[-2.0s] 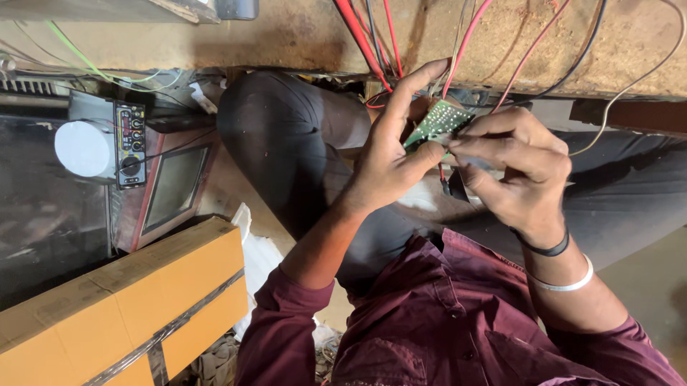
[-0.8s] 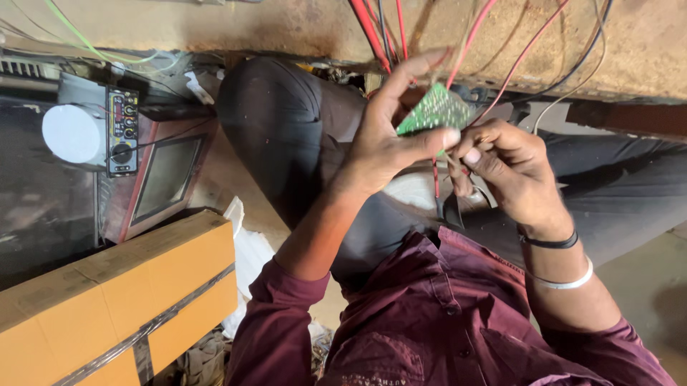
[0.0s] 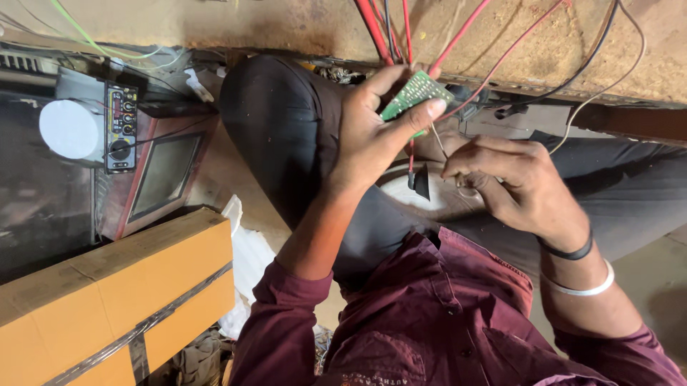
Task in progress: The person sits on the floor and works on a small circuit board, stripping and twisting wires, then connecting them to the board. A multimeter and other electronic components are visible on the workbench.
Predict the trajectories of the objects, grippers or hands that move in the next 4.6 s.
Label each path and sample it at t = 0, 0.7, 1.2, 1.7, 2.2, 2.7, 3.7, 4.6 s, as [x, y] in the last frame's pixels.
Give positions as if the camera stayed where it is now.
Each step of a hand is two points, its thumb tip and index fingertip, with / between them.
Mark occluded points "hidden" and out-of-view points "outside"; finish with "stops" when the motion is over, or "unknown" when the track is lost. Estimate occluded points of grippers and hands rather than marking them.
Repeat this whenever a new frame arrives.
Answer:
small green circuit board: [415, 98] [421, 93] [432, 101] [424, 99] [421, 92] [429, 103] [422, 97] [431, 77]
thin beige wire: [570, 118] [600, 105] [603, 108] [569, 111] [578, 109] [590, 106] [457, 144] [468, 109]
left hand: [439, 104]/[435, 76] [442, 101]/[436, 71] [453, 111]/[449, 80] [443, 106]/[444, 76] [443, 107]/[447, 76] [447, 110]/[449, 79] [428, 76]/[389, 16] [458, 166]/[463, 121]
right hand: [479, 177]/[452, 173] [516, 153]/[509, 148] [475, 151]/[463, 138] [466, 159]/[447, 154] [470, 154]/[450, 155] [472, 150]/[458, 148] [506, 150]/[511, 149] [517, 81]/[523, 74]

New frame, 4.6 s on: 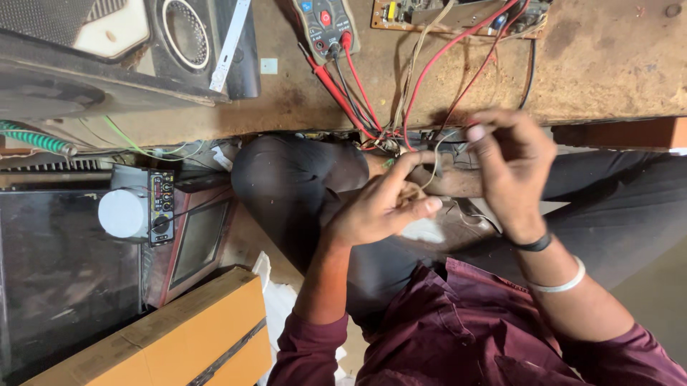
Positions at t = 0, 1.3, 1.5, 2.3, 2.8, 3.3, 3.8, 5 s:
thin beige wire: [436, 155] [434, 151] [435, 161] [473, 99] [468, 101] [472, 91] [473, 89] [475, 105]
left hand: [434, 208]/[434, 165] [450, 185]/[447, 159] [439, 131]/[453, 137] [467, 115]/[468, 93] [468, 118]/[442, 60] [464, 121]/[447, 64] [464, 120]/[466, 80] [465, 117]/[475, 113]
right hand: [474, 128]/[478, 121] [453, 122]/[449, 109] [457, 128]/[453, 117] [506, 86]/[499, 74] [507, 76]/[498, 54] [521, 84]/[513, 54] [517, 65]/[509, 34] [497, 91]/[475, 72]

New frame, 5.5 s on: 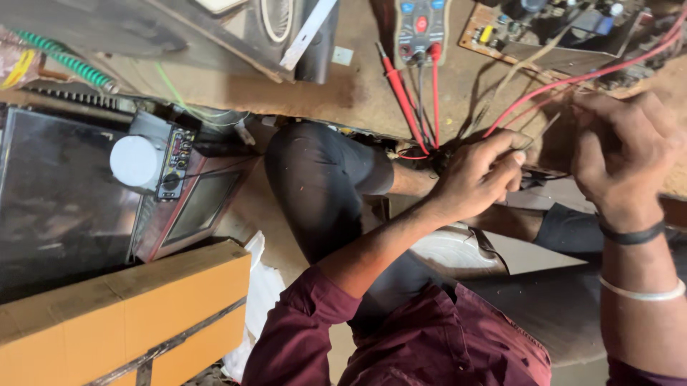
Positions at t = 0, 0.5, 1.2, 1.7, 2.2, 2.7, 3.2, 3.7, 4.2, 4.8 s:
thin beige wire: [542, 131] [545, 121] [542, 118] [542, 123] [537, 128] [543, 120] [559, 139] [581, 138] [522, 190] [507, 184]
small red blade tool: hidden hidden hidden hidden hidden hidden [634, 91] [629, 91] [593, 86] [579, 79]
left hand: [520, 156]/[529, 151] [521, 152]/[525, 152] [517, 152]/[524, 147] [518, 154]/[523, 149] [521, 153]/[528, 153] [520, 149]/[521, 150] [560, 99]/[582, 94] [581, 94]/[597, 99] [573, 109]/[564, 101] [570, 107]/[556, 103]
right hand: [557, 136]/[548, 117] [617, 116]/[610, 93] [608, 111]/[597, 91] [599, 119]/[588, 95] [576, 135]/[565, 108] [611, 116]/[600, 91] [645, 101]/[647, 89] [646, 109]/[643, 95] [618, 117]/[614, 85] [602, 111]/[598, 84]

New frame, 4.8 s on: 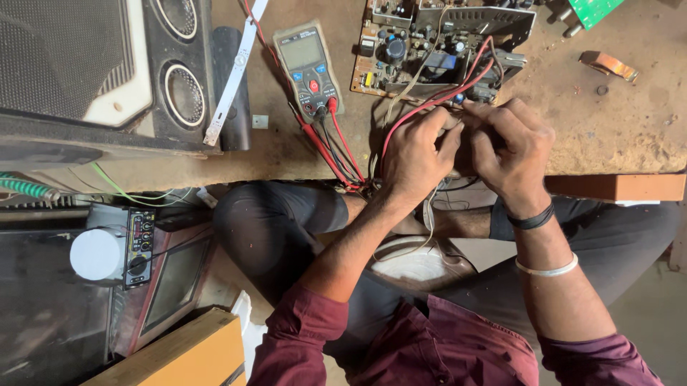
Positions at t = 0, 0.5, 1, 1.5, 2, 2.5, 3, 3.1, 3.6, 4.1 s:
thin beige wire: [432, 204] [431, 208] [427, 207] [429, 203] [425, 205] [424, 206] [424, 207] [426, 208] [425, 208] [458, 132]
small red blade tool: [459, 106] [503, 85] [552, 62] hidden hidden hidden hidden hidden hidden hidden
left hand: [461, 129]/[449, 128] [464, 130]/[454, 129] [463, 126]/[451, 130] [462, 129]/[451, 125] [459, 129]/[446, 129] [457, 130]/[444, 127] [457, 128]/[447, 124] [459, 128]/[449, 124] [459, 130]/[451, 122] [453, 147]/[447, 132]
right hand: [486, 128]/[474, 108] [484, 138]/[475, 111] [558, 72]/[565, 57] [479, 131]/[475, 117] [478, 123]/[473, 108] [472, 126]/[470, 115] [469, 121]/[470, 117] [474, 123]/[473, 112] [475, 120]/[477, 109] [486, 108]/[489, 98]

